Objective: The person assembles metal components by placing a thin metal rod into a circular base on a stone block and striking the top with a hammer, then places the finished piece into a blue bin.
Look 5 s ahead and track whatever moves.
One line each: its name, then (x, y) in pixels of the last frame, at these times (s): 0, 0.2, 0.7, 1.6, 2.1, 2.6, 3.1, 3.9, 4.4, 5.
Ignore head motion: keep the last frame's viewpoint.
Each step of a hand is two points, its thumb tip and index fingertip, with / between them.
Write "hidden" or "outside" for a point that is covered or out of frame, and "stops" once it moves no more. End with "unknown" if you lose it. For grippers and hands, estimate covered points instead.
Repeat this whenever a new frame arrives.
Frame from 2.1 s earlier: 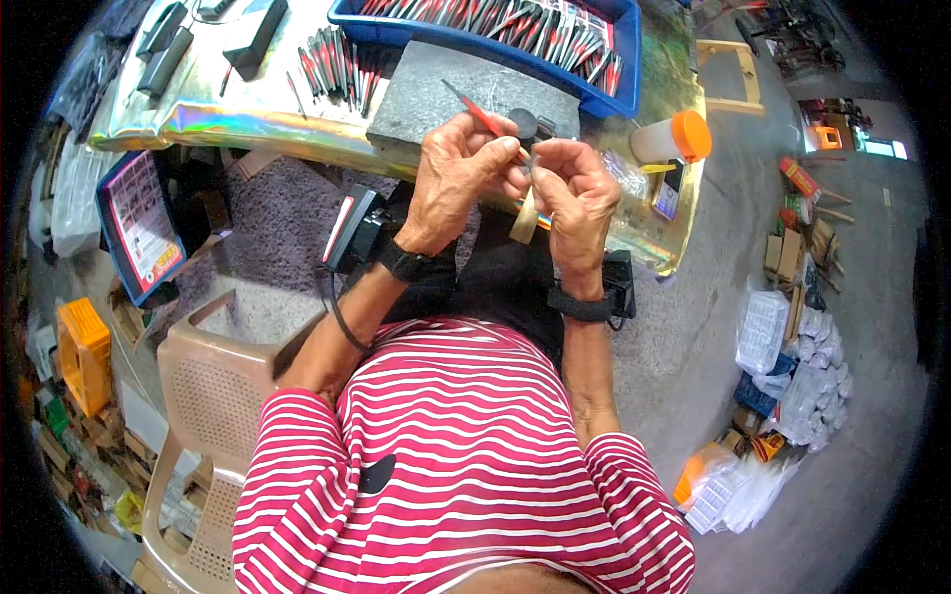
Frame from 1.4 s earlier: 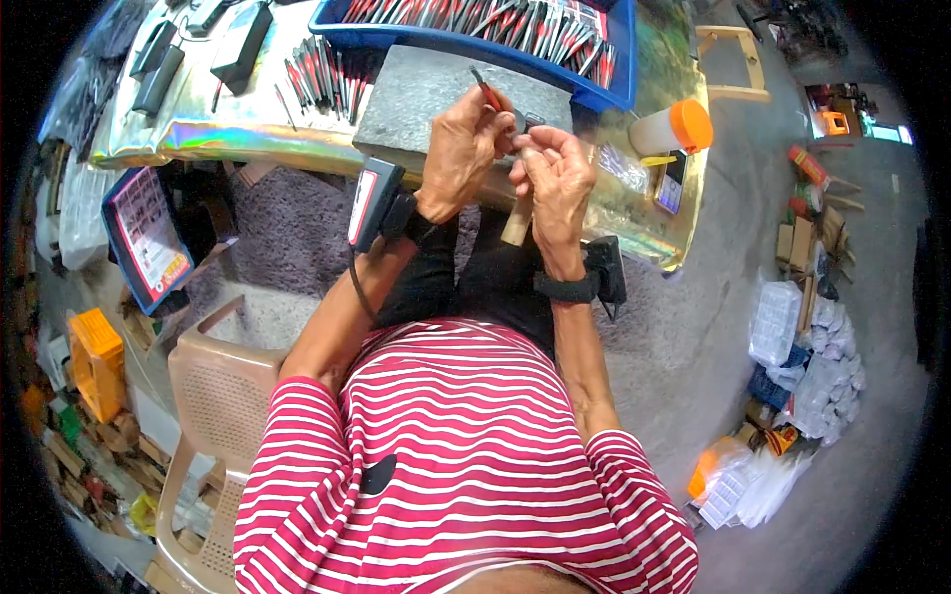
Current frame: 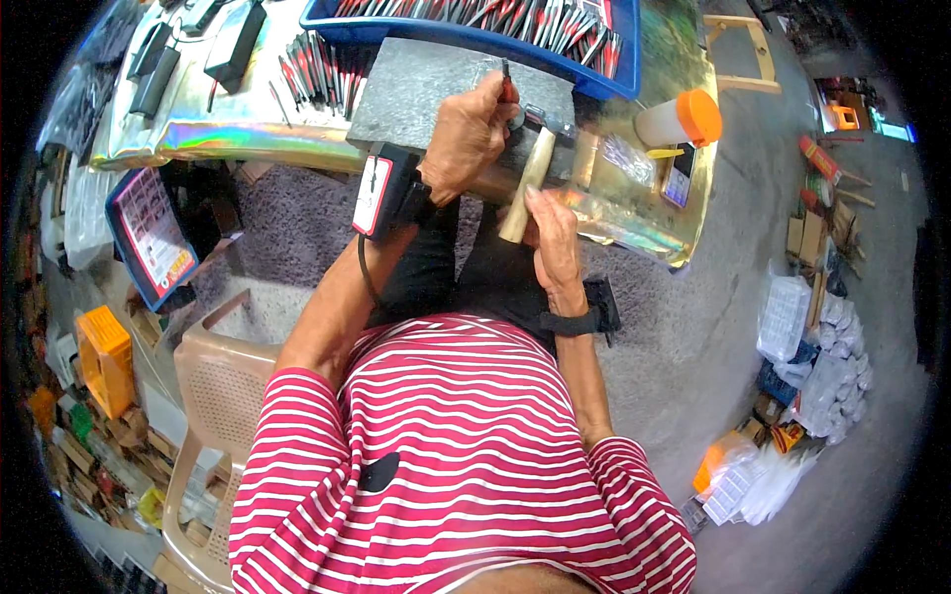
wooden-handled hammer: (532, 175) (533, 175) (558, 168) (704, 137) (644, 154) (561, 182) (543, 154) (538, 184) stops
red and black metal tool: (508, 89) (522, 96) (531, 107) (536, 106) (530, 103) (554, 31) hidden hidden hidden hidden
left hand: (508, 109)/(510, 102) (514, 117)/(516, 105) (518, 120)/(524, 110) (521, 122)/(531, 108) (518, 116)/(526, 106) (568, 60)/(558, 50) (627, 46)/(615, 35) (401, 59)/(398, 42) (293, 134)/(291, 126) (284, 102)/(274, 98)
right hand: (532, 196)/(518, 203) (530, 192)/(514, 196) (559, 187)/(548, 192) (670, 192)/(678, 181) (625, 189)/(620, 196) (545, 184)/(522, 199) (563, 201)/(541, 222) (599, 157)/(599, 151) (603, 153)/(604, 148) (600, 147)/(610, 142)

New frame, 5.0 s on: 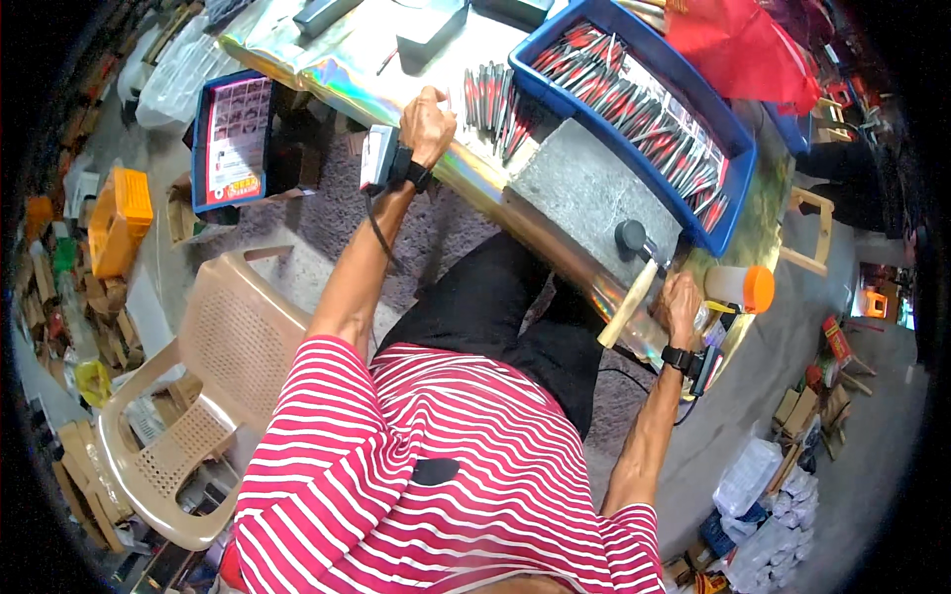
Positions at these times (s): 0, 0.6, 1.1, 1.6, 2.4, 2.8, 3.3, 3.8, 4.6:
red and black metal tool: (450, 101) (440, 94) (541, 155) (632, 255) (630, 258) (628, 256) (625, 247) (620, 242) (634, 222)
left hand: (447, 109)/(437, 99) (443, 112)/(421, 89) (544, 164)/(555, 154) (620, 240)/(636, 242) (618, 248)/(632, 247) (617, 246)/(629, 245) (617, 247)/(627, 244) (624, 255)/(627, 252) (632, 242)/(632, 239)
right hand: (668, 279)/(677, 278) (679, 282)/(680, 286) (690, 287)/(692, 277) (653, 297)/(656, 283) (647, 304)/(650, 290) (645, 302)/(648, 286) (637, 298)/(641, 287) (624, 293)/(634, 291) (628, 276)/(637, 267)

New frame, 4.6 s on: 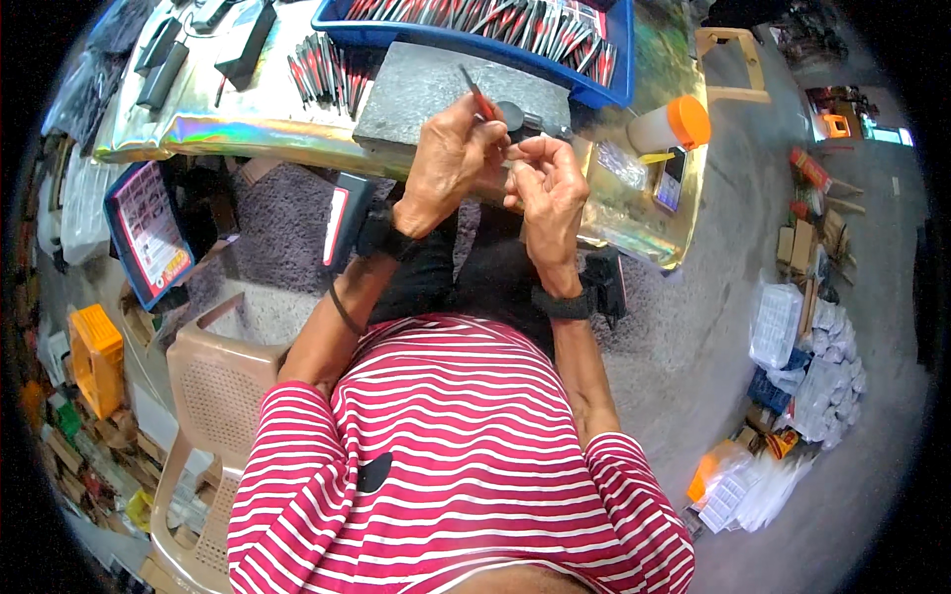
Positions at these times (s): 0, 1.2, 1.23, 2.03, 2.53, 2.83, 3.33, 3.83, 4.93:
wooden-handled hammer: (535, 175) (535, 175) (535, 175) (538, 180) (588, 165) (644, 142) (803, 174) (717, 151) (536, 176)
red and black metal tool: (483, 102) (491, 83) (491, 83) (512, 99) (527, 108) (527, 110) (531, 108) (536, 110) (580, 23)
left hand: (502, 126)/(502, 123) (507, 102)/(505, 102) (508, 102)/(506, 102) (510, 118)/(512, 108) (513, 121)/(519, 111) (516, 120)/(524, 111) (521, 121)/(529, 108) (518, 122)/(530, 109) (585, 51)/(572, 45)
right hand: (518, 162)/(524, 149) (572, 195)/(574, 188) (571, 195)/(573, 188) (541, 187)/(525, 192) (587, 180)/(569, 185) (635, 177)/(634, 168) (716, 194)/(716, 170) (664, 182)/(673, 173) (532, 184)/(515, 200)

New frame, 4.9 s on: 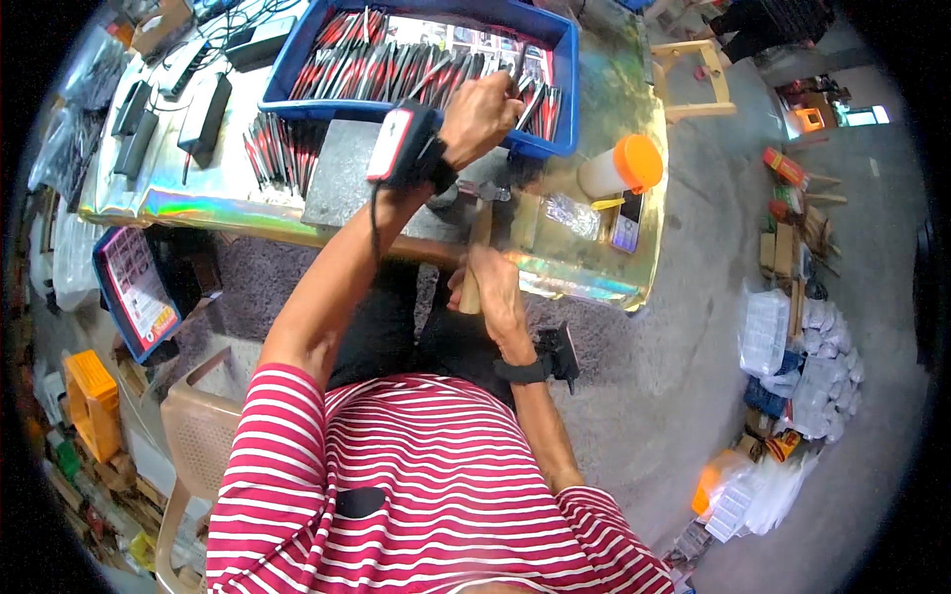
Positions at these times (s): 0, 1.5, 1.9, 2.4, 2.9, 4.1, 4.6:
red and black metal tool: hidden hidden hidden hidden hidden (230, 188) (254, 188)
left hand: (522, 103)/(511, 97) (259, 179)/(249, 173) (259, 173)/(246, 163) (253, 165)/(244, 160) (253, 164)/(244, 164) (232, 187)/(227, 172) (260, 211)/(262, 176)
right hand: (476, 250)/(463, 266) (503, 239)/(479, 258) (502, 241)/(480, 258) (516, 243)/(499, 255) (508, 249)/(499, 257) (540, 240)/(533, 241) (564, 220)/(561, 219)

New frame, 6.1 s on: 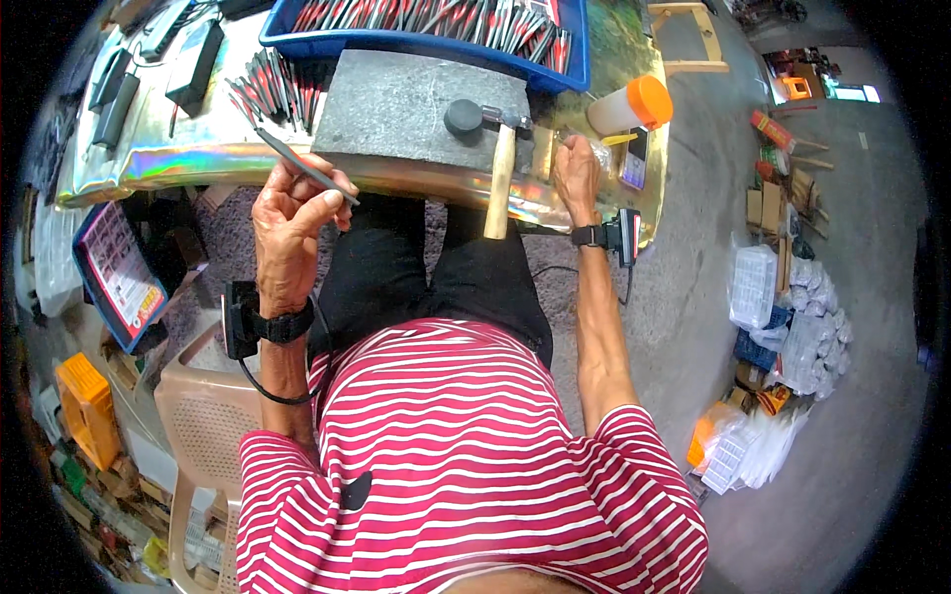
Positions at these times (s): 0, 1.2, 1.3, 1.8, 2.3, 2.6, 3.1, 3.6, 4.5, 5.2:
red and black metal tool: (306, 166) (326, 178) (332, 180) (356, 178) (355, 179) (349, 181) (365, 172) (395, 160) (402, 171) (404, 168)
left hand: (334, 192)/(325, 163) (355, 206)/(346, 177) (361, 206)/(351, 178) (383, 205)/(377, 180) (383, 206)/(375, 178) (382, 208)/(372, 180) (400, 197)/(394, 177) (417, 176)/(416, 157) (407, 174)/(407, 153) (408, 174)/(408, 155)
right hand: (565, 147)/(568, 145) (567, 141)/(562, 146) (568, 141)/(563, 145) (563, 149)/(562, 151) (549, 138)/(546, 140) (547, 127)/(548, 134) (543, 125)/(556, 139) (509, 151)/(505, 142) (463, 172)/(461, 168) (463, 171)/(462, 168)

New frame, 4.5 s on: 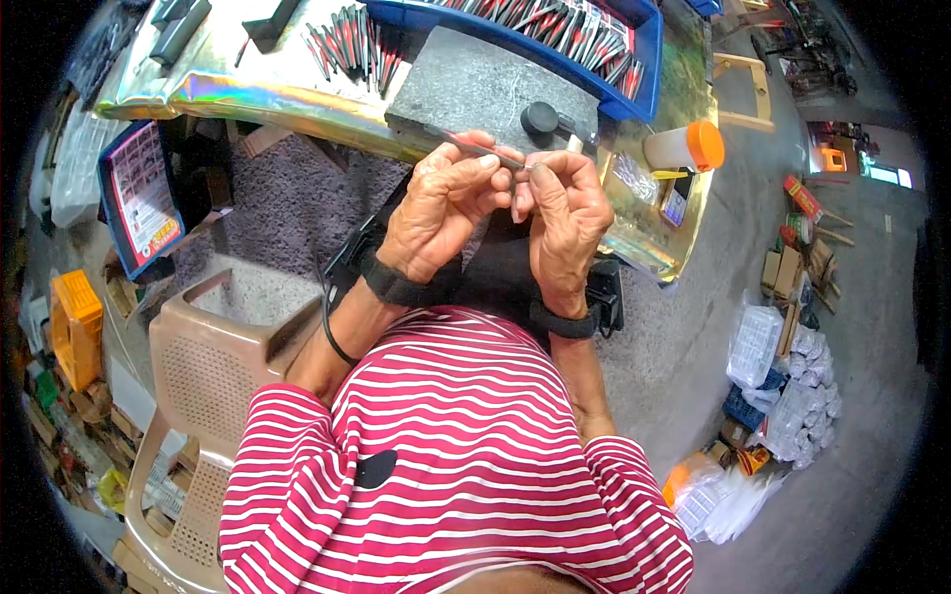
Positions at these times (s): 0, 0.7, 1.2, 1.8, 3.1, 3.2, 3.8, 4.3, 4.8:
red and black metal tool: (483, 151) (485, 150) (477, 146) (473, 145) (505, 108) (508, 108) (523, 84) stops
left hand: (487, 156)/(490, 137) (487, 156)/(489, 139) (490, 159)/(485, 137) (493, 159)/(493, 145) (526, 131)/(529, 127) (528, 129)/(530, 125) (542, 103)/(541, 104) stops
right hand: (543, 167)/(540, 163) (542, 166)/(540, 163) (531, 169)/(532, 173) (524, 168)/(524, 173) (546, 153)/(537, 149) (546, 152)/(539, 146) (576, 175)/(567, 164) (585, 208)/(577, 201) (575, 208)/(570, 201)

